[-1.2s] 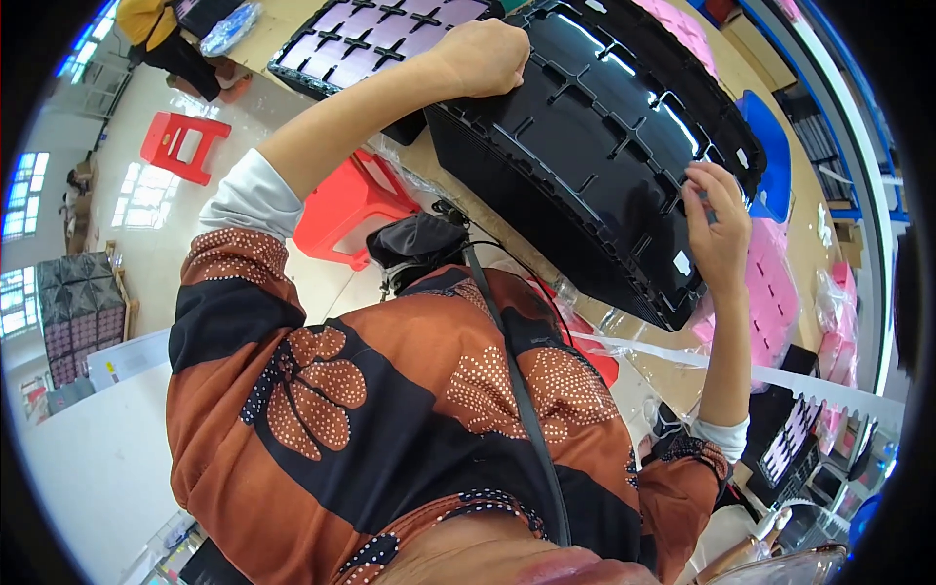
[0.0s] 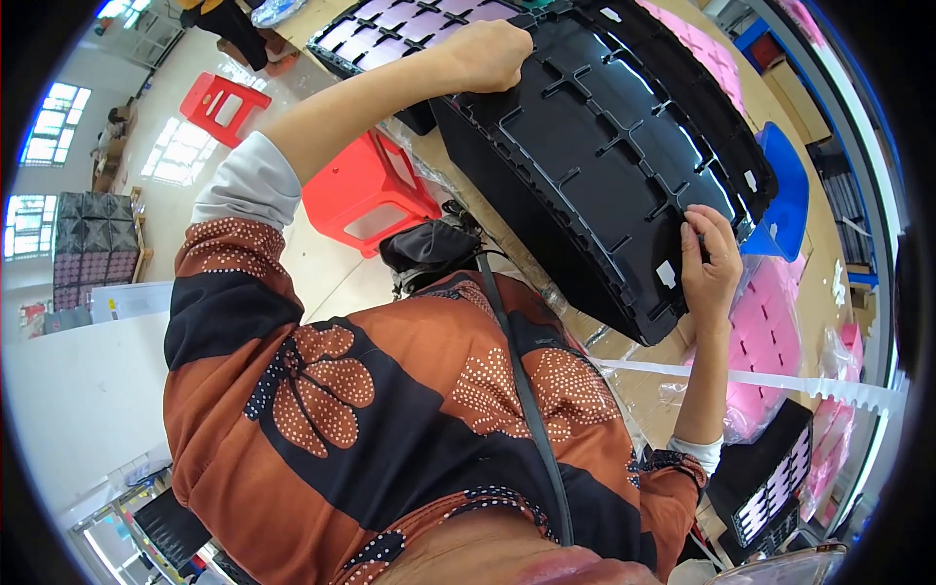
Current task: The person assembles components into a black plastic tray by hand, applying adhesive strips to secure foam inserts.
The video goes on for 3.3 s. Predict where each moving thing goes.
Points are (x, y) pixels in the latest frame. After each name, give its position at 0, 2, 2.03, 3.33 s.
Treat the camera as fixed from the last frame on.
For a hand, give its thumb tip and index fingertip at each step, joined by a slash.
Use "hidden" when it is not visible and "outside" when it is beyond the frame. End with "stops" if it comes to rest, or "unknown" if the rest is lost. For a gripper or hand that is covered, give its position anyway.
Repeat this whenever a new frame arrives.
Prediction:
white adhesive backing paper: hidden (557, 90) (558, 91) (575, 104)
white adhesive backing paper: (665, 273) (651, 257) stops
left hand: (510, 67)/(503, 63) (527, 66)/(534, 74) (527, 67)/(531, 74) (533, 78)/(543, 87)
right hand: (691, 225)/(692, 217) (674, 283)/(672, 274) (673, 282)/(671, 273) (670, 256)/(670, 252)

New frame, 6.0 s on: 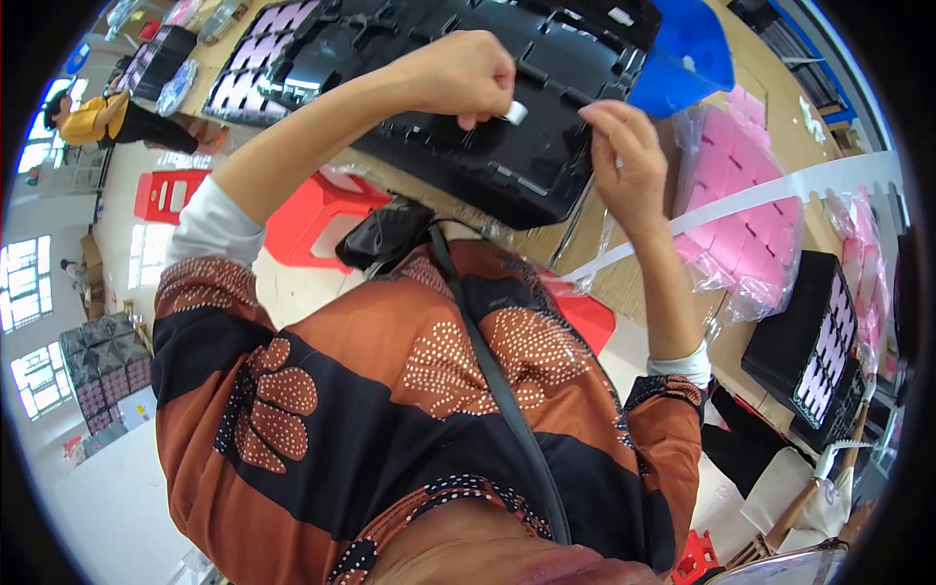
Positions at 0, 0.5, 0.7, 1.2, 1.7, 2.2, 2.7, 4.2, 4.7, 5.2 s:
white adhesive backing paper: (515, 113) (686, 32) hidden hidden hidden hidden hidden hidden hidden hidden
white adhesive backing paper: (620, 16) (620, 16) (620, 16) (620, 16) (620, 16) hidden hidden hidden hidden (654, 37)
left hand: (508, 102)/(496, 105) (694, 27)/(688, 23) (691, 25)/(684, 24) (708, 20)/(694, 13) (683, 41)/(681, 35) (677, 55)/(674, 45) (673, 53)/(671, 46) (654, 43)/(651, 30) (659, 46)/(652, 35) (665, 43)/(637, 32)
right hand: (593, 132)/(585, 118) (584, 153)/(587, 135) (647, 130)/(660, 116) (714, 90)/(728, 81) (732, 72)/(729, 64) (721, 78)/(716, 65) (729, 73)/(726, 63) (699, 78)/(702, 68) (681, 82)/(686, 70) (683, 86)/(687, 74)

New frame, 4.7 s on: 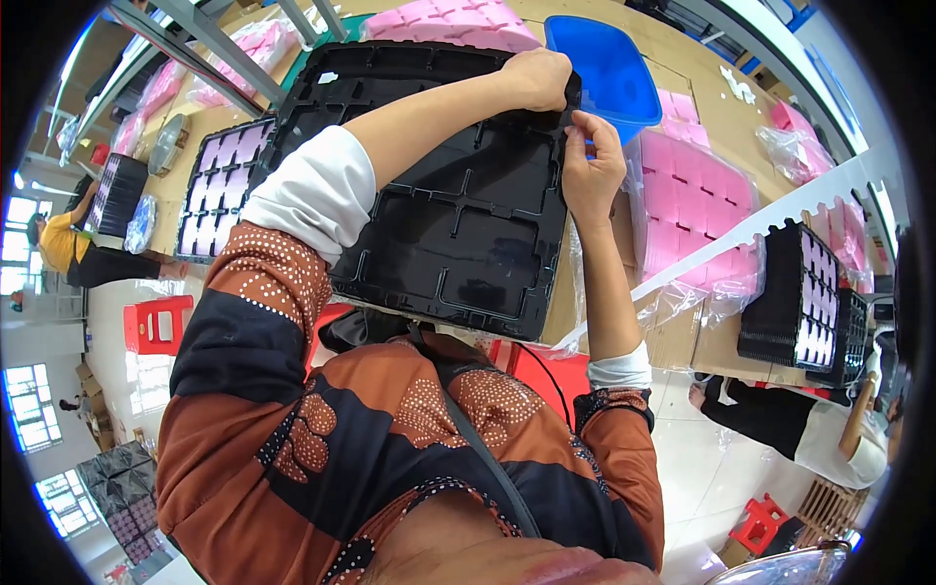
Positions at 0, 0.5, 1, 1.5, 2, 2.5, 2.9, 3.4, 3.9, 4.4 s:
white adhesive backing paper: (328, 78) (328, 78) (328, 78) hidden hidden hidden (340, 43) hidden hidden hidden
left hand: (552, 99)/(545, 91) (556, 94)/(531, 94) (474, 46)/(470, 48) (343, 78)/(334, 78) (338, 77)/(335, 76) (330, 77)/(329, 77) (349, 42)/(344, 49) (599, 53)/(596, 50) (570, 55)/(567, 55) (594, 66)/(604, 64)
right hand: (575, 127)/(576, 114) (578, 129)/(578, 117) (578, 129)/(580, 118) (580, 130)/(577, 120) (585, 131)/(579, 121) (587, 135)/(580, 123) (591, 118)/(593, 104) (588, 201)/(592, 186) (653, 178)/(655, 177) (646, 196)/(649, 196)

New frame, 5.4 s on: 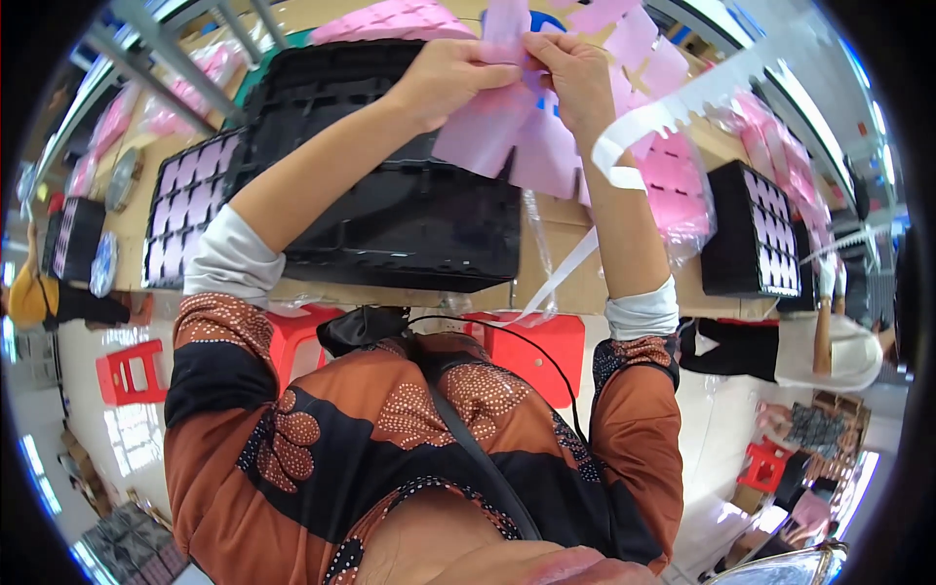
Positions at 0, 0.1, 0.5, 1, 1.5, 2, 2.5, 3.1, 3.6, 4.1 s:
pink slotted foam sheet: (563, 99) (505, 108) (430, 131) (426, 142) (422, 126) (423, 127) (426, 124) (425, 136) (426, 138) (413, 136)
left hand: (515, 73)/(518, 71) (437, 72)/(445, 69) (324, 122)/(334, 118) (334, 128)/(339, 122) (332, 123)/(331, 91) (337, 124)/(336, 100) (352, 91)/(344, 76) (406, 72)/(376, 49) (401, 60)/(364, 39) (354, 236)/(330, 167)
right hand: (534, 37)/(527, 45) (501, 47)/(497, 54) (562, 146)/(586, 131) (561, 158)/(580, 136) (560, 129)/(569, 106) (561, 130)/(568, 109) (550, 98)/(559, 83) (509, 72)/(529, 60) (513, 73)/(543, 60) (513, 249)/(534, 199)

